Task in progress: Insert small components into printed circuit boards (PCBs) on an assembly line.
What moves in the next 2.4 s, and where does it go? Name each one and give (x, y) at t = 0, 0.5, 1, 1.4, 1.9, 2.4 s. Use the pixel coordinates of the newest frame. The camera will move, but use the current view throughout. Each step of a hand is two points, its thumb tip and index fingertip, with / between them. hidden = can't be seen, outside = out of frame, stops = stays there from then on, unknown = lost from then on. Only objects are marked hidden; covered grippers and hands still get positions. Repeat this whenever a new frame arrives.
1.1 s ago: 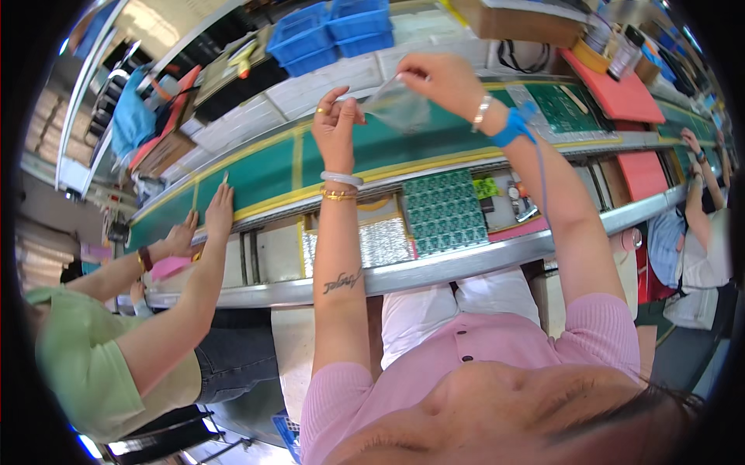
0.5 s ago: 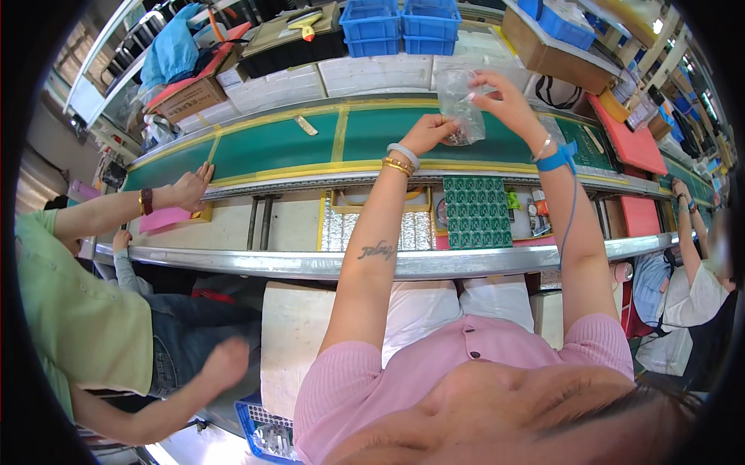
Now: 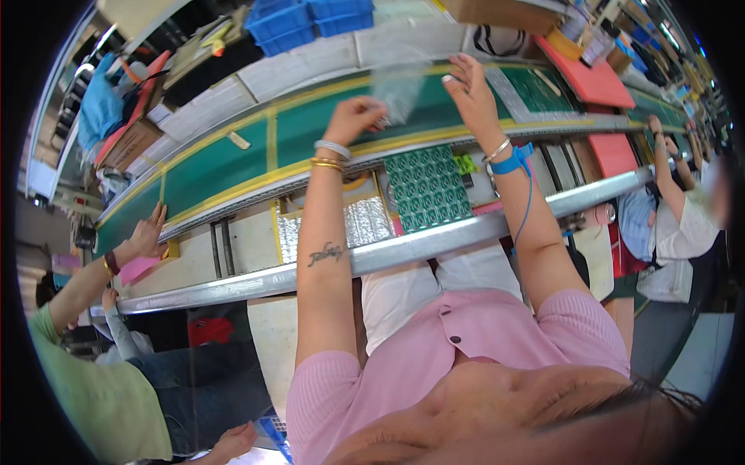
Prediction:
clear plastic bag of small components: (398, 90) (353, 81) (339, 87) (329, 97) (317, 101) (316, 103)
green PCB panel: (427, 189) (427, 189) (525, 164) (587, 154) (618, 148) (631, 147)
left hand: (380, 109)/(382, 106) (345, 106)/(337, 91) (338, 104)/(334, 100) (324, 109)/(323, 105) (291, 106)/(304, 106) (306, 112)/(310, 111)
right hand: (442, 85)/(451, 69) (381, 281)/(377, 237) (479, 229)/(486, 199) (557, 183)/(564, 173) (599, 159)/(604, 160) (612, 154)/(618, 157)

